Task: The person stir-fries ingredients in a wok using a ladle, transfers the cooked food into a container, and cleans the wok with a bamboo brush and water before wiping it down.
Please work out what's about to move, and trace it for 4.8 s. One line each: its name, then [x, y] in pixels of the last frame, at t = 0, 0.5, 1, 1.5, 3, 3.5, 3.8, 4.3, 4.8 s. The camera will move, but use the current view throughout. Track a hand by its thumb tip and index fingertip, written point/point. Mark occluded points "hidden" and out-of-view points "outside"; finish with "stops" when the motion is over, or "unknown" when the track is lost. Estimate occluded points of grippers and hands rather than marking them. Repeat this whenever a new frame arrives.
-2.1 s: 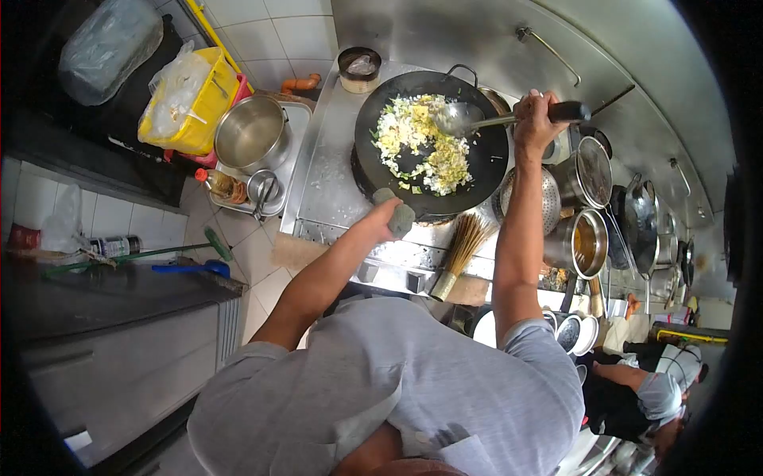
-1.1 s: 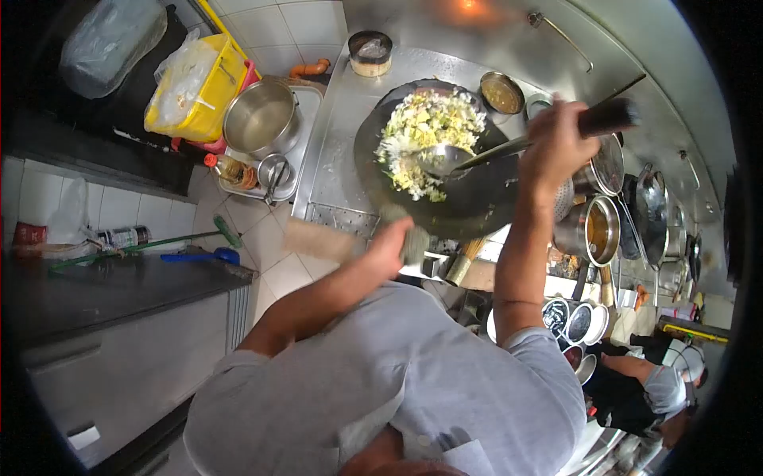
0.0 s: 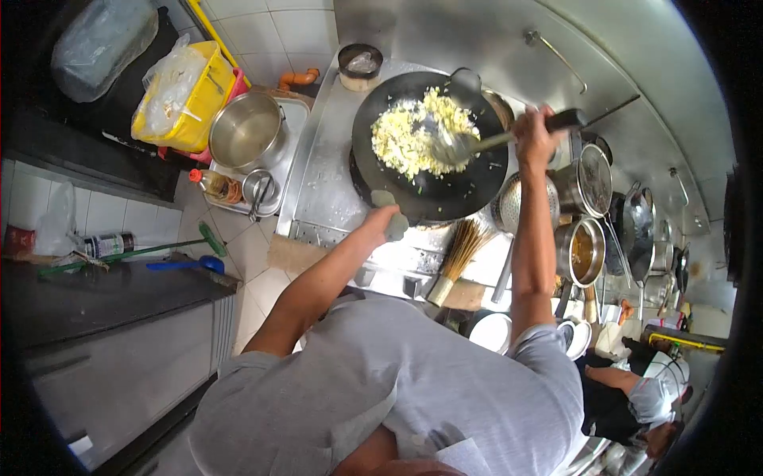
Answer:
black wok: [430, 146] [431, 150] [429, 156] [421, 189] [425, 145] [430, 151] [427, 157] [420, 201] [422, 194]
long metal ladle with dark handle: [495, 140] [468, 139] [474, 164] [484, 168] [468, 142] [480, 137] [465, 158] [496, 170] [471, 193]
grey-green cloth: [392, 217] [394, 217] [395, 217] [390, 264] [396, 220] [400, 218] [400, 218] [390, 278] [396, 250]
left hand: [397, 206]/[400, 210] [397, 206]/[403, 210] [398, 206]/[401, 207] [396, 256]/[399, 258] [401, 211]/[403, 214] [402, 212]/[403, 214] [401, 209]/[403, 211] [396, 266]/[398, 263] [398, 240]/[403, 240]
right hand: [530, 104]/[537, 122] [495, 100]/[497, 117] [517, 130]/[517, 146] [547, 132]/[543, 149] [504, 125]/[506, 138] [525, 114]/[527, 131] [518, 126]/[513, 138] [565, 125]/[563, 145] [518, 170]/[516, 191]

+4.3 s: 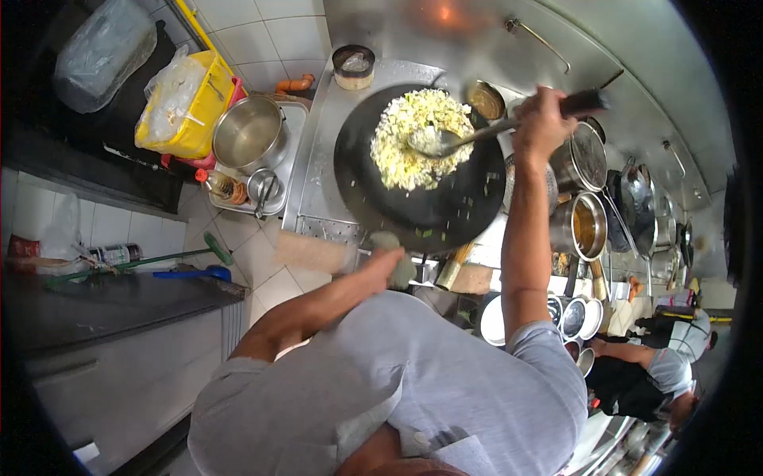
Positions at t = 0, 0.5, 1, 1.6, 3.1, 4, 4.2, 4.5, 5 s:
black wok: [420, 167] [424, 159] [423, 136] [423, 135] [420, 158] [417, 135] [419, 135] [425, 135] [426, 134]
long metal ladle with dark handle: [486, 132] [466, 157] [469, 104] [444, 131] [470, 157] [453, 115] [448, 99] [482, 109] [473, 113]
grey-green cloth: [397, 259] [401, 230] [403, 205] [403, 207] [409, 224] [401, 205] stops
left hand: [403, 247]/[404, 244] [402, 220]/[407, 220] [407, 192]/[409, 195] [404, 189]/[407, 192] [408, 208]/[414, 211] [405, 195]/[408, 197] stops
right hand: [543, 84]/[543, 101] [507, 131]/[508, 150] [485, 62]/[489, 75] [465, 98]/[473, 115] [496, 81]/[500, 95] [473, 77]/[480, 96] [460, 60]/[467, 73] [502, 71]/[512, 87] [497, 75]/[503, 94]

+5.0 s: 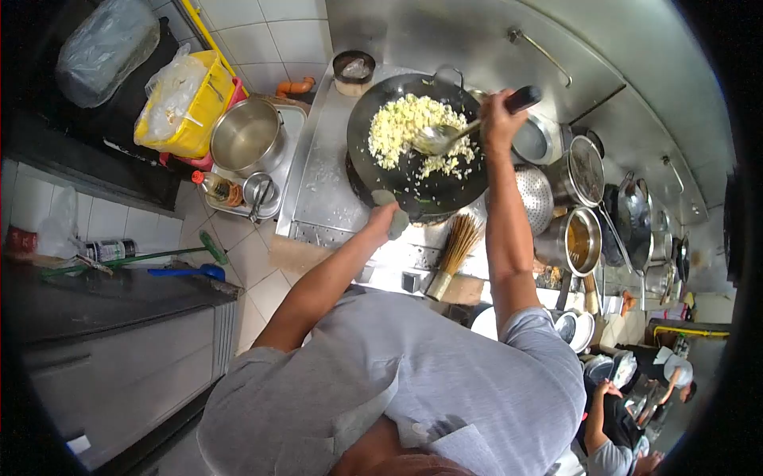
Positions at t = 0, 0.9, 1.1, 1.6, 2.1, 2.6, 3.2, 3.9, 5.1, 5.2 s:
black wok: [422, 145] [416, 163] [416, 183] [413, 155] [417, 144] [417, 145] [420, 146] [412, 167] [417, 145] [415, 145]
long metal ladle with dark handle: [469, 129] [457, 163] [483, 164] [445, 156] [468, 117] [443, 143] [432, 138] [445, 152] [429, 128] [444, 112]
grey-green cloth: [395, 217] [398, 235] [394, 268] [390, 222] [392, 215] [394, 216] [394, 214] [401, 236] [393, 216] [393, 215]
left hand: [398, 208]/[401, 210] [397, 224]/[403, 227] [395, 247]/[399, 248] [393, 212]/[398, 214] [396, 198]/[399, 201] [398, 202]/[402, 204] [397, 207]/[399, 209] [402, 219]/[405, 223] [396, 205]/[399, 208] [397, 205]/[400, 207]
right hand: [495, 91]/[500, 109] [495, 109]/[490, 124] [527, 109]/[525, 129] [473, 121]/[473, 131] [490, 79]/[493, 92] [469, 116]/[474, 133] [451, 114]/[459, 131] [488, 96]/[489, 108] [457, 89]/[459, 103] [459, 75]/[463, 85]

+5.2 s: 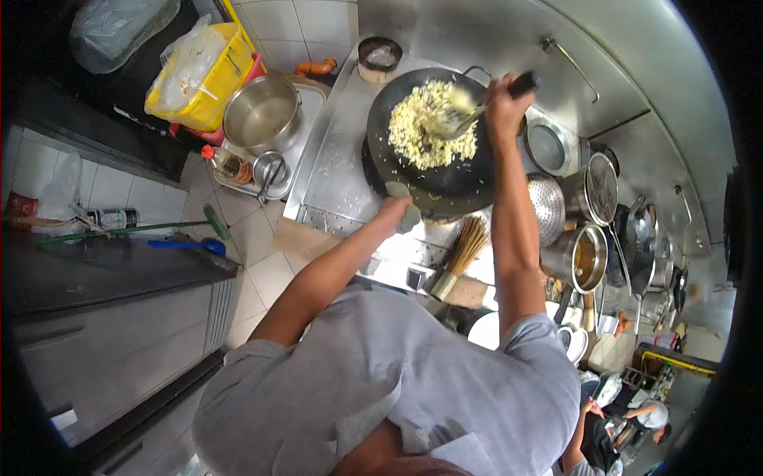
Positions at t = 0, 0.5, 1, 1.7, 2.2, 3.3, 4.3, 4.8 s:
black wok: [438, 142] [443, 143] [443, 143] [444, 146] [445, 148] [436, 181] [445, 152] [446, 163]
long metal ladle with dark handle: [475, 114] [478, 148] [461, 183] [454, 187] [450, 195] [495, 200] [484, 195] [472, 217]
grey-green cloth: [407, 211] [407, 212] [406, 210] [408, 211] [407, 212] [403, 270] [412, 215] [407, 236]
left hand: [412, 201]/[414, 203] [413, 199]/[416, 201] [410, 197]/[414, 199] [413, 198]/[415, 201] [410, 200]/[414, 205] [410, 255]/[416, 256] [415, 199]/[417, 205] [408, 231]/[410, 231]
right hand: [494, 78]/[497, 89] [493, 154]/[494, 155] [454, 250]/[471, 216] [463, 241]/[466, 214] [451, 254]/[455, 229] [506, 290]/[514, 243] [485, 236]/[483, 233] [482, 290]/[491, 254]

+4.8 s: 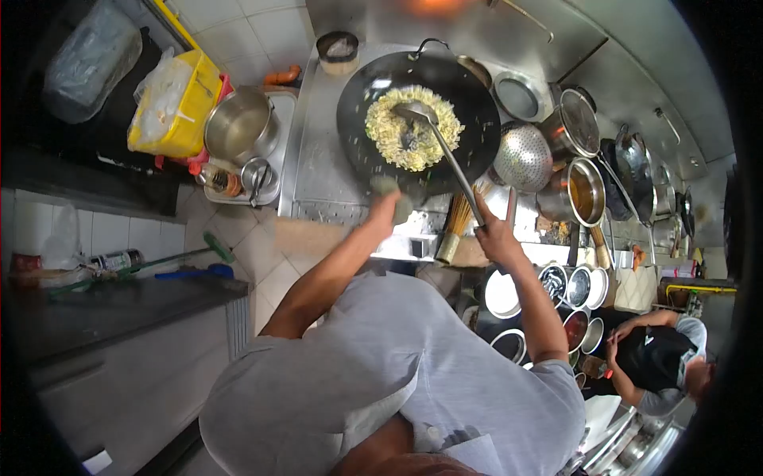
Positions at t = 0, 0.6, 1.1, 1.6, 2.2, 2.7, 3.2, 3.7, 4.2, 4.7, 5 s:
black wok: [418, 125] [419, 122] [413, 114] [414, 113] [411, 116] [408, 113] [407, 114] [415, 115] [415, 137] stops
long metal ladle with dark handle: [453, 164] [463, 151] [445, 143] [443, 120] [426, 135] [443, 165] [435, 159] [458, 175] [463, 199] [451, 200] [463, 146]
grey-green cloth: [398, 202] [401, 203] [396, 181] [398, 183] [398, 182] [400, 184] [399, 184] [397, 182] [408, 207] [400, 205] [406, 229]
left hand: [398, 198]/[400, 198] [402, 196]/[406, 196] [400, 169]/[402, 173] [399, 169]/[402, 172] [399, 165]/[405, 171] [400, 167]/[405, 175] [399, 167]/[402, 172] [399, 171]/[401, 175] [405, 186]/[410, 191] [400, 183]/[403, 191] [407, 215]/[411, 210]
right hand: [483, 234]/[482, 196] [498, 222]/[489, 183] [462, 181]/[457, 169] [448, 168]/[456, 142] [440, 167]/[439, 151] [446, 217]/[457, 191] [441, 233]/[451, 200] [480, 225]/[477, 202] [514, 272]/[502, 230] [500, 265]/[492, 221] [499, 224]/[494, 180]

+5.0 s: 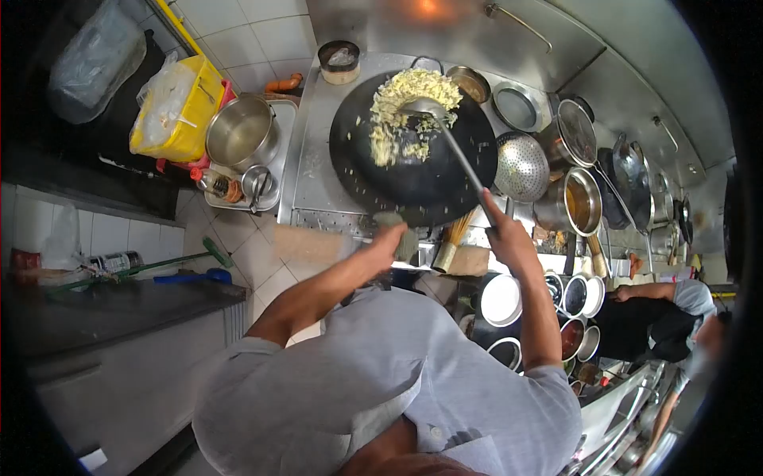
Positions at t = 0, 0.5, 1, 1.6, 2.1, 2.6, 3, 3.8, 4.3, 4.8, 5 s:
black wok: [414, 149] [411, 126] [411, 127] [413, 127] [406, 146] [415, 155] [418, 136] [414, 125] [408, 141] [412, 151] [413, 144]
long metal ladle with dark handle: [460, 157] [447, 162] [434, 180] [441, 185] [446, 222] [448, 185] [458, 167] [435, 159] [441, 208] [449, 181] [449, 201]
grey-green cloth: [403, 238] [395, 192] [397, 193] [398, 193] [401, 209] [403, 241] [402, 221] [396, 191] [398, 206] [393, 227] [397, 209]
left hand: [405, 224]/[408, 219] [397, 180]/[396, 184] [399, 180]/[401, 185] [398, 178]/[401, 182] [400, 190]/[409, 198] [401, 222]/[406, 225] [401, 207]/[407, 209] [398, 180]/[401, 185] [396, 186]/[400, 191] [393, 216]/[396, 215] [400, 191]/[401, 198]
right hand: [494, 233]/[490, 191] [459, 213]/[462, 184] [478, 244]/[463, 203] [479, 244]/[467, 204] [497, 297]/[487, 255] [487, 268]/[482, 224] [493, 241]/[485, 200] [451, 200]/[448, 184] [470, 270]/[466, 236] [478, 260]/[480, 218] [495, 273]/[488, 233]

